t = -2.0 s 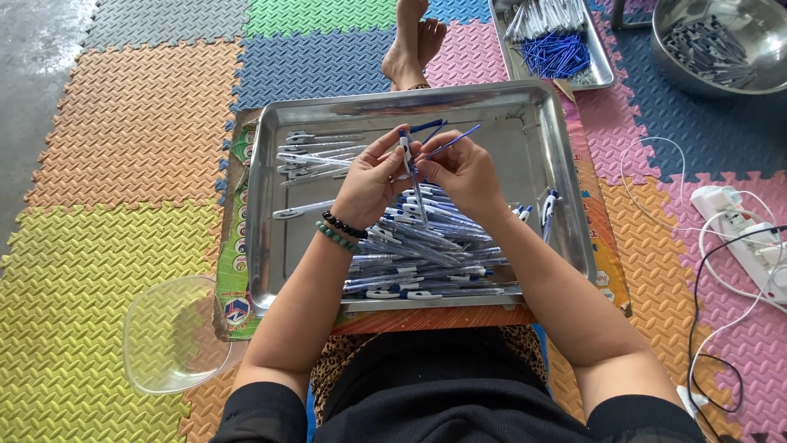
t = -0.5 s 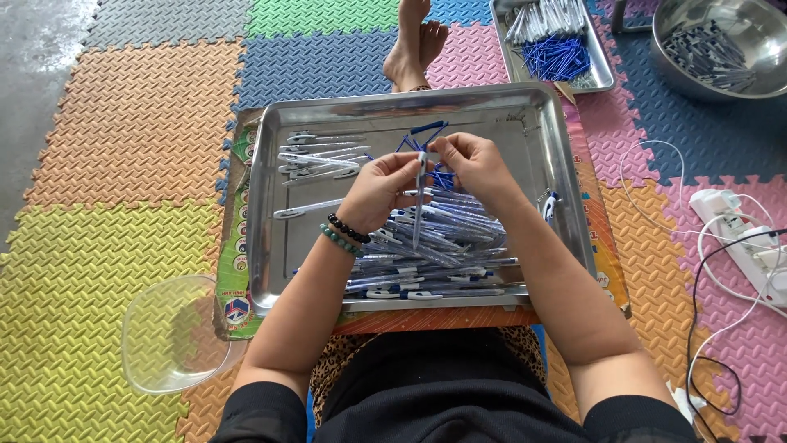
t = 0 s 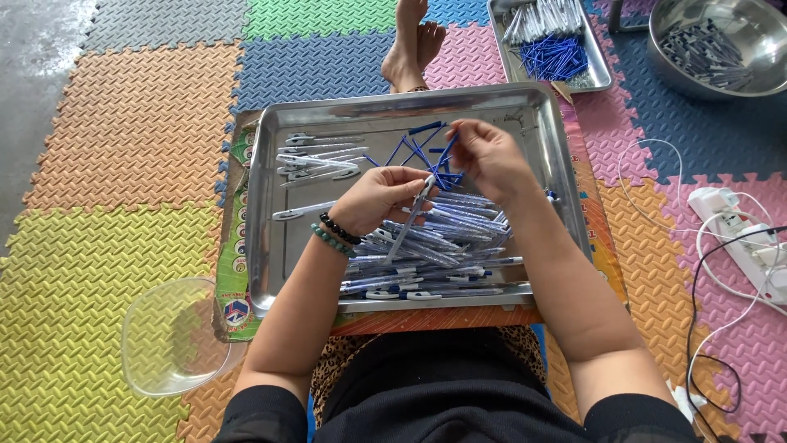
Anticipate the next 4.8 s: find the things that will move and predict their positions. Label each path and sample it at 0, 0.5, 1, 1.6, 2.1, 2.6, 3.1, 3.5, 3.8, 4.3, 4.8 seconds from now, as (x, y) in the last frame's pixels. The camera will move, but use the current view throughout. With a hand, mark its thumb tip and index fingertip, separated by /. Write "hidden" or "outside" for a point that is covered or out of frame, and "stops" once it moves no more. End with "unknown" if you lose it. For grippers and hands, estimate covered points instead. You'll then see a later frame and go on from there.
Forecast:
white and clear pen: (412, 215) (411, 203) (410, 187) (341, 164) (311, 210) hidden hidden hidden (329, 191) stops
white and clear pen: (548, 202) (548, 202) (548, 202) (548, 202) (548, 202) (548, 202) (548, 202) (539, 224) (541, 216) (422, 182) (418, 184)
thin blue ink refill: hidden hidden hidden hidden hidden hidden hidden hidden hidden (446, 151) (459, 140)
thin blue ink refill: hidden (427, 170) (444, 157) (410, 158) hidden hidden hidden hidden hidden hidden hidden
left hand: (419, 183)/(429, 176) (410, 169)/(421, 161) (402, 164)/(412, 164) (316, 132)/(313, 132) (282, 194)/(275, 205) (335, 209)/(331, 170) (353, 180)/(343, 150) (367, 176)/(358, 138) (426, 176)/(432, 151) (412, 164)/(422, 147) (421, 188)/(417, 150)
right hand: (465, 121)/(457, 124) (428, 148)/(424, 167) (465, 137)/(457, 145) (412, 162)/(413, 159) (402, 173)/(401, 171) (409, 175)/(406, 171) (513, 113)/(519, 113) (546, 218)/(565, 222) (547, 232)/(568, 238) (452, 160)/(435, 170) (425, 160)/(429, 156)

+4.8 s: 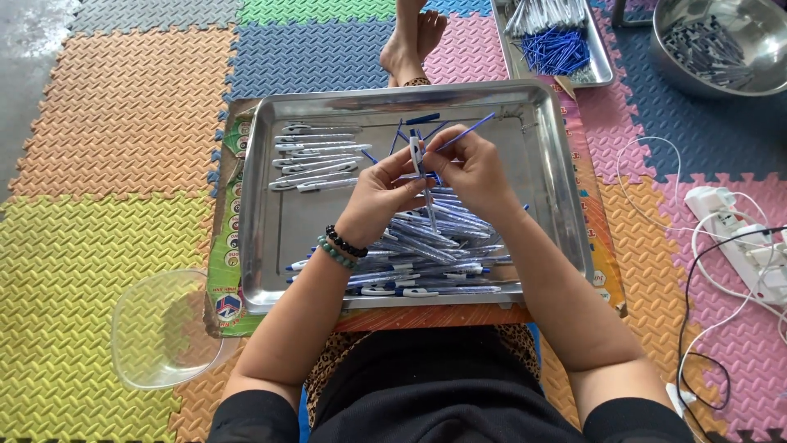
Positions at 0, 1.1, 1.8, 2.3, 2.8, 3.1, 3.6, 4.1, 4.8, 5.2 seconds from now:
white and clear pen: (423, 182) (419, 185) (433, 205) (426, 222) (415, 206) (411, 202) (406, 163) (318, 133) (336, 186) (335, 188)
thin blue ink refill: (462, 134) (444, 180) hidden hidden hidden hidden hidden hidden hidden (498, 158)
blue pen plunger: hidden hidden (431, 158) (474, 135) hidden hidden hidden hidden hidden hidden
thin blue ink refill: hidden hidden hidden hidden (432, 158) (451, 157) (432, 178) (396, 157) hidden hidden
left hand: (422, 182)/(418, 144) (415, 177)/(412, 148) (426, 197)/(433, 163) (425, 210)/(437, 164) (408, 180)/(423, 159) (408, 176)/(424, 163) (396, 162)/(410, 162) (304, 126)/(309, 128) (320, 189)/(314, 182) (336, 195)/(330, 185)
right hand: (427, 155)/(431, 151) (420, 167)/(414, 158) (429, 143)/(434, 156) (491, 103)/(483, 113) (440, 137)/(429, 150) (455, 134)/(444, 142) (435, 147)/(415, 161) (399, 158)/(401, 156) (451, 140)/(457, 131) (495, 185)/(496, 173)

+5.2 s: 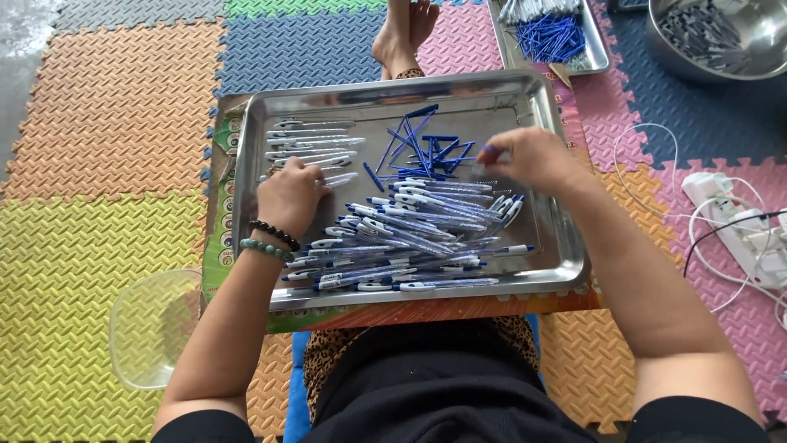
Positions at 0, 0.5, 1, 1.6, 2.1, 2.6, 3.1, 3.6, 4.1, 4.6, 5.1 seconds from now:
white and clear pen: (322, 185) (301, 193) stops
white and clear pen: hidden hidden hidden hidden hidden (368, 185) (396, 127) (408, 164) stops
thin blue ink refill: (487, 150) (505, 131) (504, 124) (502, 115) (519, 119) (455, 176) (433, 131) (448, 118) (454, 128) (447, 137) (436, 153)
left hand: (324, 192)/(319, 182) (397, 182)/(399, 180) (438, 180)/(435, 189) (419, 178)/(424, 180) (420, 144)/(432, 128) (365, 168)/(370, 164) (404, 127)/(404, 114) (409, 159)/(413, 135) (404, 160)/(408, 132) stops
right hand: (485, 177)/(485, 166) (501, 150)/(505, 139) (471, 185)/(476, 180) (504, 136)/(509, 126) (525, 139)/(530, 126) (458, 197)/(463, 193) (409, 161)/(416, 154) (460, 98)/(436, 123) (411, 144)/(413, 138) (407, 151)/(409, 141) (405, 156)/(402, 147)

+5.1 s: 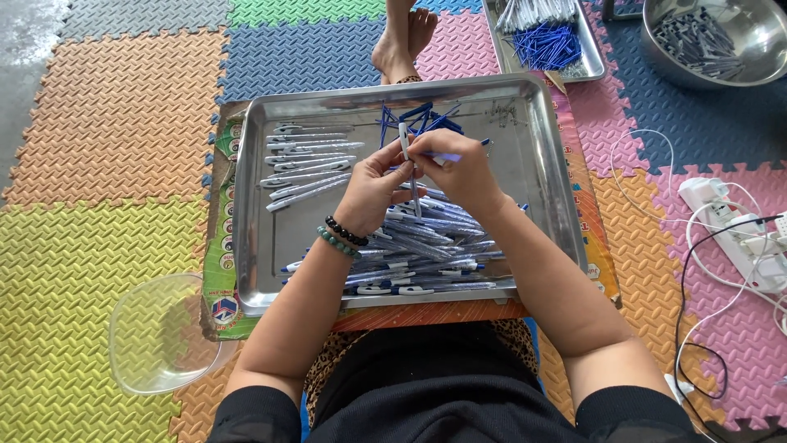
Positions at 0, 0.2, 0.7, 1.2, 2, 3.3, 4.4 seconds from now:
white and clear pen: (411, 170) (408, 170) (417, 181) (414, 205) (387, 176) hidden hidden
thin blue ink refill: (441, 155) (442, 162) hidden hidden hidden hidden (440, 139)
blue pen plunger: hidden hidden (428, 122) (470, 112) hidden hidden hidden
left hand: (409, 163)/(410, 136) (406, 162)/(409, 139) (417, 174)/(423, 150) (416, 197)/(429, 176) (393, 155)/(404, 149) (388, 188)/(392, 179) (383, 141)/(390, 122)
right hand: (410, 158)/(407, 149) (410, 154)/(406, 148) (436, 115)/(428, 137) (492, 90)/(480, 97) (435, 131)/(434, 133) (512, 77)/(510, 93) (406, 157)/(410, 147)

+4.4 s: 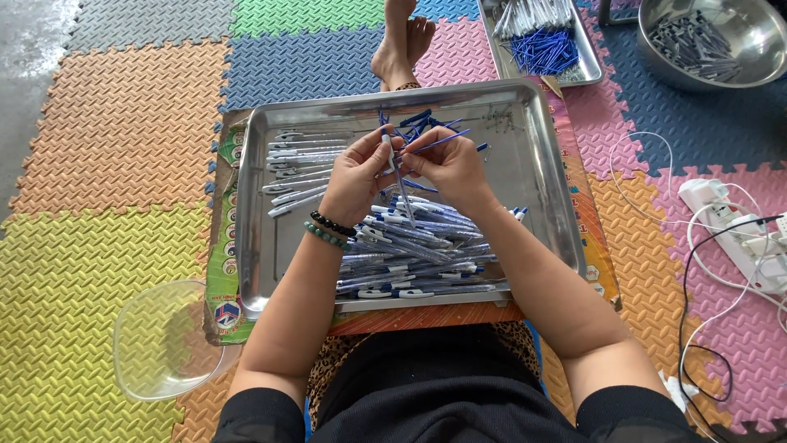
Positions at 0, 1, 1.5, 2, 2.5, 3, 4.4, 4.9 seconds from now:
white and clear pen: (397, 176) (396, 175) (397, 178) (404, 198) (400, 188) (399, 182) (398, 173) (407, 198)
thin blue ink refill: (437, 141) (426, 155) (418, 178) (453, 128) (446, 132) (439, 144) (424, 175) (452, 134)
left hand: (382, 144)/(388, 126) (381, 144)/(385, 122) (379, 145)/(384, 124) (399, 159)/(397, 136) (390, 153)/(395, 140) (386, 149)/(391, 137) (382, 147)/(385, 131) (399, 159)/(403, 153)
right hand: (404, 159)/(407, 149) (397, 163)/(401, 155) (399, 167)/(393, 161) (410, 144)/(410, 152) (416, 146)/(419, 132) (401, 161)/(404, 153) (395, 166)/(392, 163) (411, 143)/(412, 151)

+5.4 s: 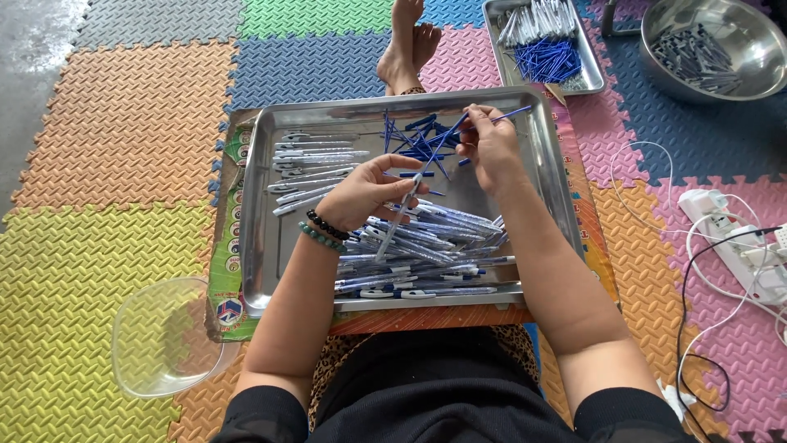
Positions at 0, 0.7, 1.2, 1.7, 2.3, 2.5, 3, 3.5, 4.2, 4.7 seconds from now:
white and clear pen: (400, 215) (397, 202) (386, 171) (290, 139) hidden hidden hidden hidden hidden hidden
white and clear pen: hidden hidden hidden hidden (419, 204) (418, 190) (406, 199) (384, 172) (400, 180) (399, 180)
thin blue ink refill: (504, 117) (461, 133) (432, 144) (531, 103) (542, 96) (517, 102) (468, 122) (455, 135) (438, 150) (435, 155)
left hand: (411, 183)/(418, 166) (396, 164)/(408, 155) (381, 152)/(389, 153) (296, 137)/(271, 125) (402, 212)/(403, 205) (407, 177)/(409, 166) (387, 193)/(387, 183) (383, 177)/(386, 162) (387, 147)/(391, 135) (389, 147)/(389, 137)
right hand: (475, 105)/(469, 111) (413, 145)/(410, 167) (440, 130)/(430, 140) (525, 96)/(525, 101) (544, 88)/(534, 96) (515, 94)/(510, 101) (440, 137)/(445, 132) (425, 149)/(432, 143) (404, 166)/(409, 158) (401, 169)/(406, 161)

